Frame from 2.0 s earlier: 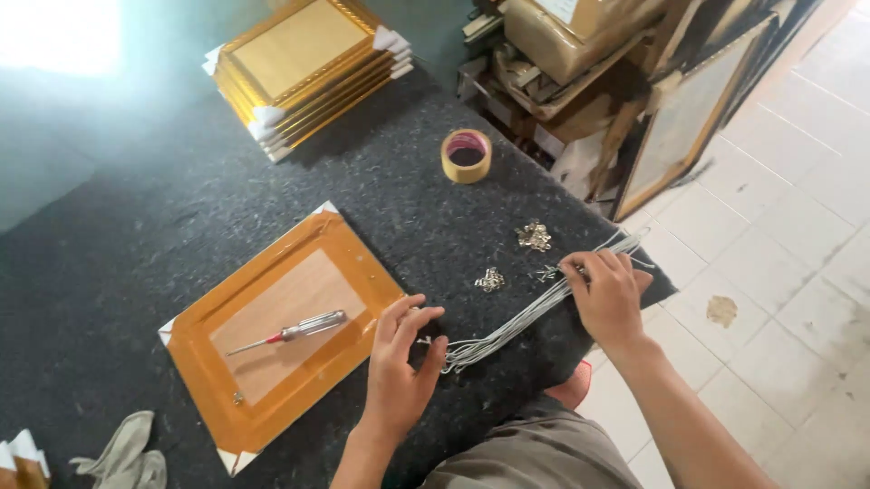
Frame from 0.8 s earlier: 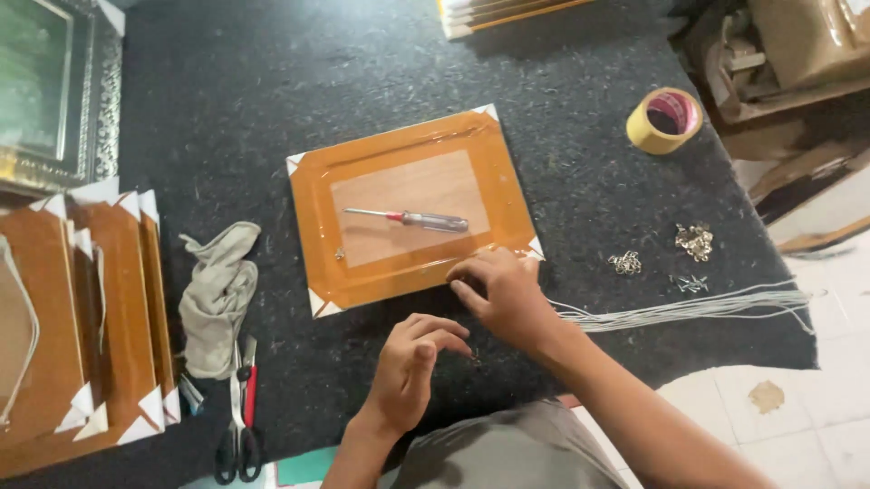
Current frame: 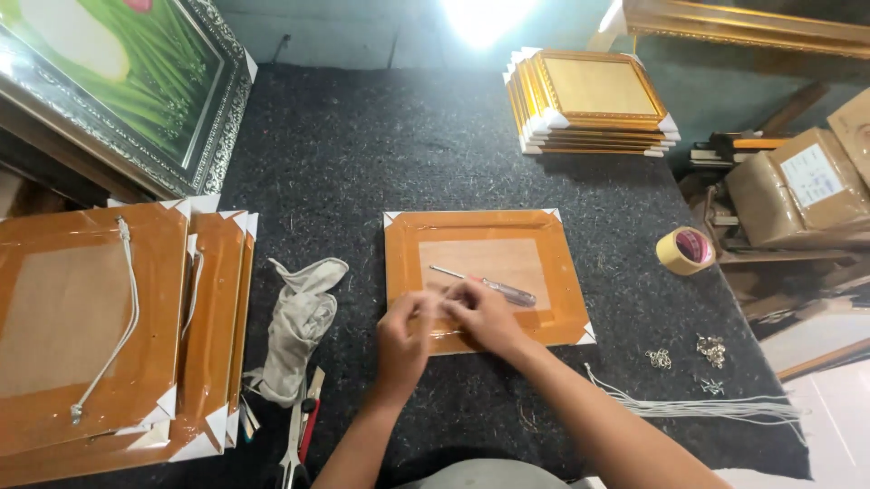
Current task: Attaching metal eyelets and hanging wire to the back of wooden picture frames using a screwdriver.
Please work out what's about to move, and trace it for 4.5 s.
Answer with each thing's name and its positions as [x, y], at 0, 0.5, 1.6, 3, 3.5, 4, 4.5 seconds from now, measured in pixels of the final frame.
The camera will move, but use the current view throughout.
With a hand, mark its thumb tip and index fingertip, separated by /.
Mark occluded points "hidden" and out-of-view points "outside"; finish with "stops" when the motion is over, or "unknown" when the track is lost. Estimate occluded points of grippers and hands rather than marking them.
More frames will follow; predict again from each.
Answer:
small metal eyelet hanger: [438, 297] [463, 296] stops
left hand: [431, 302]/[444, 306] [464, 304]/[464, 294] [459, 301]/[458, 296] stops
right hand: [442, 302]/[447, 299] [469, 293]/[471, 285] [464, 296]/[467, 282] [466, 300]/[476, 293] [471, 296]/[484, 288] [465, 298]/[477, 287] [461, 302]/[470, 294]

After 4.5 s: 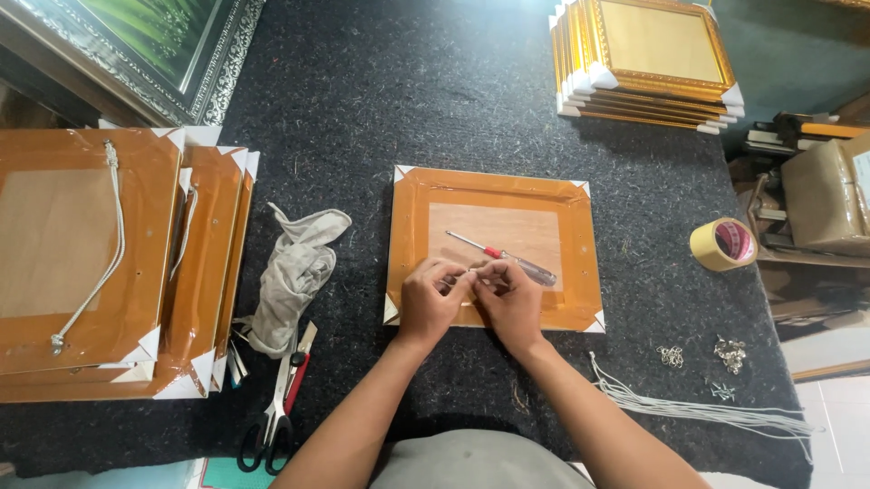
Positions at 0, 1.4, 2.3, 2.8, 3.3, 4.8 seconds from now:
small metal eyelet hanger: [472, 270] [473, 272] [470, 275] [472, 265] [469, 270] [632, 300]
left hand: [471, 276]/[466, 272] [470, 277]/[471, 269] [462, 273]/[465, 277] [458, 264]/[463, 264] [463, 270]/[464, 270] [483, 275]/[485, 261]
right hand: [470, 278]/[480, 270] [472, 278]/[480, 260] [473, 283]/[496, 279] [478, 268]/[495, 257] [475, 275]/[486, 260] [640, 315]/[648, 306]

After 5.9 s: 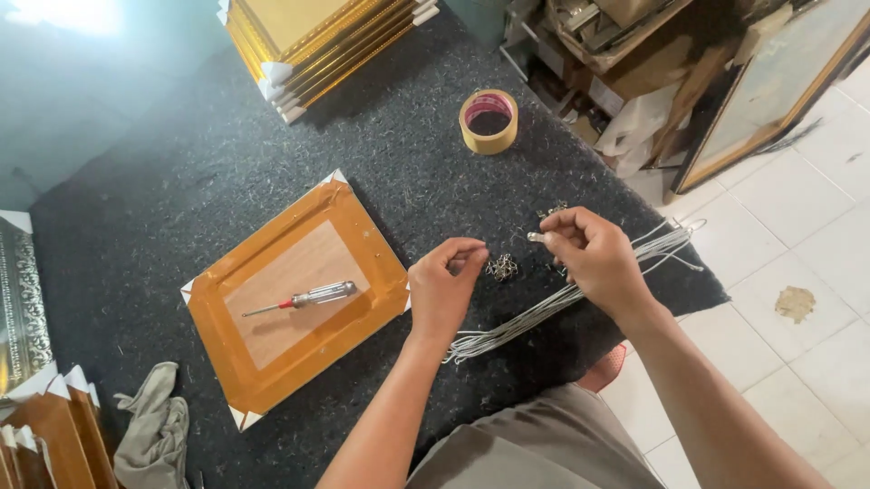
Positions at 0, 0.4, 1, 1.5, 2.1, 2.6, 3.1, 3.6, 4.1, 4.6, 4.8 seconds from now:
screwdriver with clear and red handle: [302, 299] [302, 299] [302, 299] [302, 299] [302, 299] [302, 299] [302, 299] [299, 311] [397, 245] [362, 266] [362, 266]
wooden picture frame with orange-brown back: [298, 295] [298, 295] [298, 295] [298, 295] [298, 295] [298, 295] [298, 295] [298, 295] [298, 295] [298, 295] [289, 315]
small metal eyelet hanger: [534, 238] [491, 239] [461, 265] [576, 207] hidden hidden hidden hidden hidden hidden hidden
left hand: [485, 252]/[485, 245] [490, 244]/[488, 232] [452, 267]/[440, 262] [498, 254]/[488, 248] [516, 228]/[516, 205] [391, 307]/[391, 286] [261, 387]/[263, 367] [265, 342]/[249, 323] [297, 342]/[266, 313] [290, 349]/[260, 318] [278, 362]/[250, 332]
right hand: [548, 239]/[545, 227] [499, 248]/[494, 238] [474, 265]/[480, 254] [582, 213]/[581, 202] [612, 203]/[599, 189] [506, 242]/[496, 232] [344, 325]/[328, 318] [316, 325]/[317, 299] [416, 264]/[426, 244] [360, 289]/[354, 265] [339, 300]/[335, 275]

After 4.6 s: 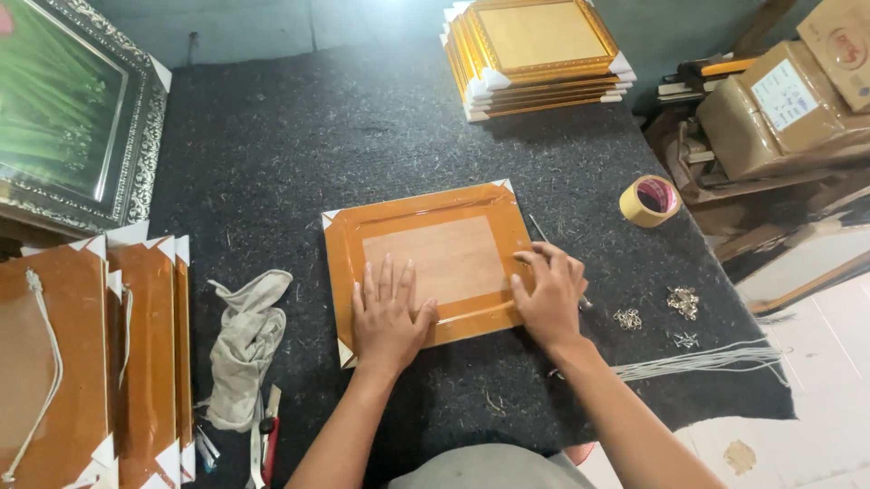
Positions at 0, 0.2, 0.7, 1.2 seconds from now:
wooden picture frame with orange-brown back: [434, 268] [417, 276] stops
left hand: [434, 305]/[410, 267] [420, 312]/[396, 275] [348, 309]/[302, 289] [331, 314]/[306, 296]
right hand: [516, 280]/[520, 257] [490, 282]/[492, 258] [494, 274]/[513, 237] [495, 275]/[511, 243]

